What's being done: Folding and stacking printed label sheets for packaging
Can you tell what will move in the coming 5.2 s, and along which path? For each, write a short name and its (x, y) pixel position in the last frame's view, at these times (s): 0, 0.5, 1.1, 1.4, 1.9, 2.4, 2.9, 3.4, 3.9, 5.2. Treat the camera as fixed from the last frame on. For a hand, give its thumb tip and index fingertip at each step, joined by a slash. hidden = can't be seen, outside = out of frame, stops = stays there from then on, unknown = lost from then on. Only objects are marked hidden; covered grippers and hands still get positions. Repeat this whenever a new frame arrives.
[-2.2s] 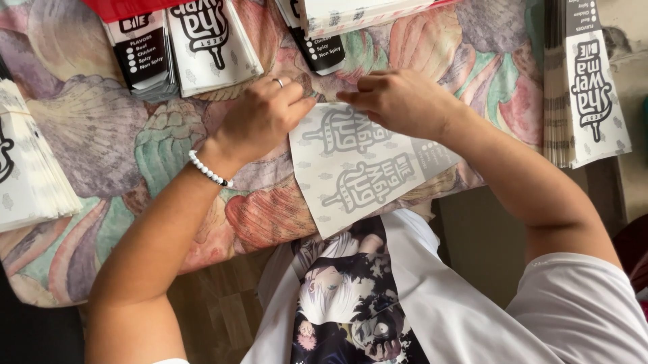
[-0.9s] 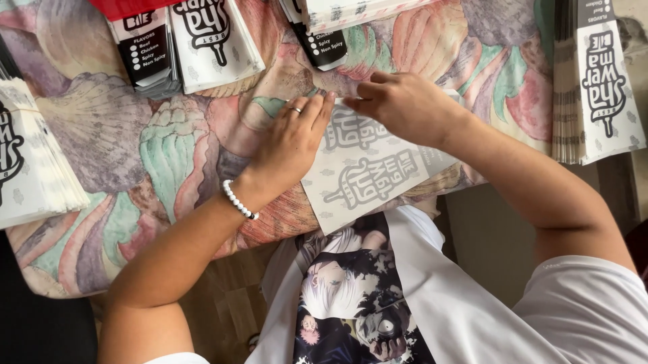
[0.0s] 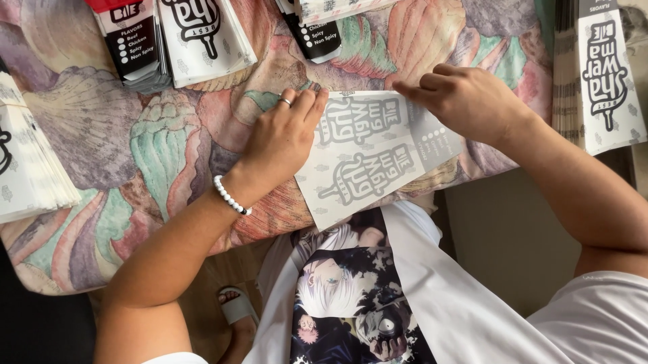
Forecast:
printed shawarma wrapper sheet: (372, 149) (373, 148) (373, 146) (373, 147) (363, 149) (364, 149) (362, 149) (367, 149) (366, 148) (436, 109)
left hand: (301, 118)/(324, 91) (295, 114)/(338, 94) (304, 108)/(349, 91) (306, 112)/(346, 91) (316, 114)/(324, 102) (310, 107)/(319, 98) (307, 103)/(316, 104) (318, 108)/(327, 100) (308, 104)/(324, 101) (381, 87)/(372, 89)
right hand: (434, 94)/(398, 85) (428, 98)/(384, 88) (425, 97)/(410, 90) (465, 98)/(457, 95) (363, 114)/(351, 106) (439, 107)/(424, 93) (409, 107)/(398, 98) (353, 121)/(342, 98) (411, 113)/(406, 99) (507, 98)/(548, 39)

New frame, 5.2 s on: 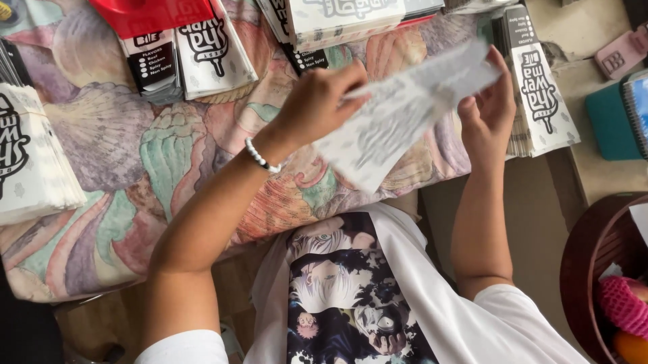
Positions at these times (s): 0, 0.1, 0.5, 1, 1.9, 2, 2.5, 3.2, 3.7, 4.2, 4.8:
printed shawarma wrapper sheet: (410, 109) (425, 66) (396, 58) (404, 117) (386, 111) (388, 113) (382, 123) (378, 122) stops
left hand: (365, 94)/(358, 95) (361, 78)/(350, 78) (346, 84)/(341, 86) (306, 98)/(328, 76) (307, 116)/(315, 112) (310, 132)/(317, 131) (310, 148)/(312, 151) (312, 147)/(314, 148) (315, 146)/(318, 147) (320, 149)/(325, 150) (314, 143)/(320, 152)
right hand: (463, 97)/(487, 54) (452, 96)/(470, 54) (415, 83)/(418, 72) (416, 78)/(420, 75) (361, 159)/(355, 155) (361, 158)/(354, 154) (358, 154)/(356, 150) (356, 149)/(355, 147) (362, 145)/(363, 147) (376, 146)/(376, 147) (379, 146)/(376, 145)

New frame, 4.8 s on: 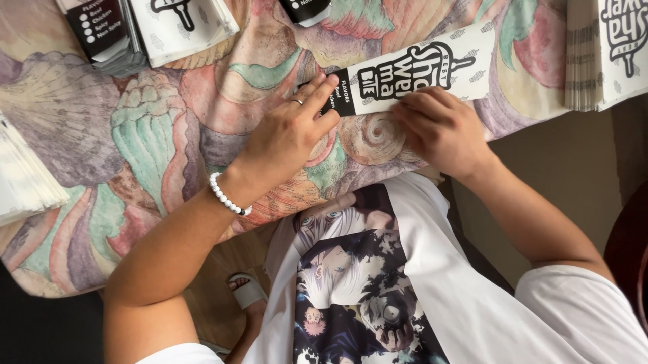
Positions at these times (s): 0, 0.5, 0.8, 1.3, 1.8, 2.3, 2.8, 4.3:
left hand: (316, 114)/(325, 124) (319, 113)/(323, 118) (315, 113)/(322, 118) (311, 114)/(333, 112) (309, 115)/(337, 117) (317, 118)/(338, 114) (318, 129)/(340, 118) (312, 117)/(346, 116)
right hand: (399, 113)/(394, 111) (427, 107)/(422, 107) (428, 109)/(424, 109) (437, 106)/(435, 106) (457, 101)/(455, 103) (428, 101)/(424, 94) (361, 77)/(364, 81) (460, 106)/(461, 109)

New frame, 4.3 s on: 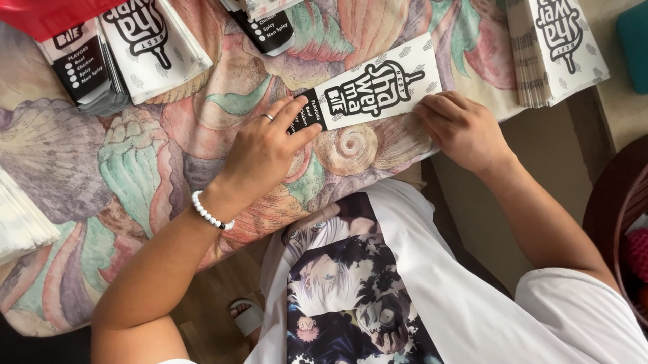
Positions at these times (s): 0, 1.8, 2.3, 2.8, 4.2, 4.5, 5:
left hand: (286, 134)/(318, 130) (293, 139)/(317, 132) (292, 137)/(317, 129) (303, 142)/(318, 128) (300, 136)/(317, 131) (298, 136)/(320, 127) (302, 133)/(322, 124)

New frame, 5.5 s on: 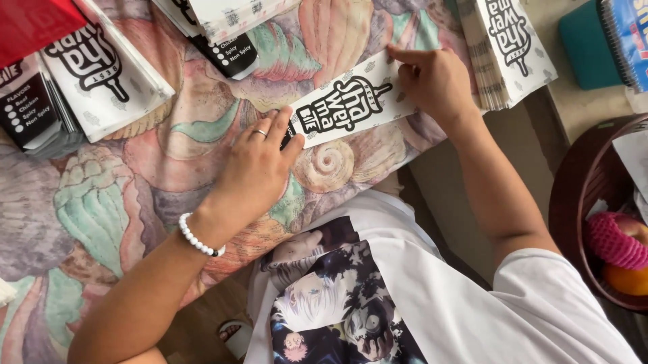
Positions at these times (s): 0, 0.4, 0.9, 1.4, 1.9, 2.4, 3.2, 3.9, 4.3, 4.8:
printed shawarma wrapper sheet: (338, 105) (335, 108) (346, 102) (345, 100) (353, 118) (325, 102) (532, 21) (502, 20) stops
left hand: (274, 155)/(297, 138) (276, 131)/(263, 117) (280, 115)/(271, 110) (274, 99)/(286, 97) (285, 115)/(297, 113) (263, 96)/(265, 99) (252, 4)/outside (241, 8)/outside (247, 2)/outside outside
right hand: (414, 62)/(389, 51) (409, 67)/(387, 50) (408, 55)/(407, 35) (353, 95)/(357, 92) (373, 120)/(388, 79) (434, 81)/(438, 65) (552, 7)/(546, 17) outside outside outside

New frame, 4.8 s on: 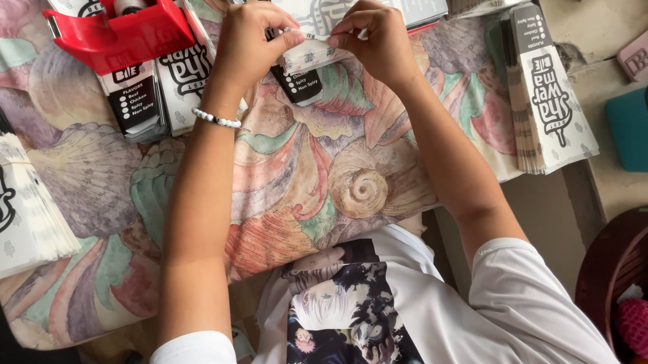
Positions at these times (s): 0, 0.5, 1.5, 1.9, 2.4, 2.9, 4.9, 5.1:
printed shawarma wrapper sheet: (344, 10) (331, 14) (321, 15) (319, 14) (320, 14) (322, 13) outside (361, 45)
left hand: (306, 36)/(300, 33) (304, 36)/(299, 29) (303, 29)/(283, 18) (296, 24)/(284, 13) (304, 58)/(298, 45) (304, 37)/(301, 34) outside (297, 47)/(305, 48)
right hand: (326, 36)/(330, 34) (324, 38)/(332, 40) (324, 35)/(336, 35) (326, 26)/(331, 30) (330, 19)/(333, 29) (324, 36)/(328, 30) (388, 27)/outside outside

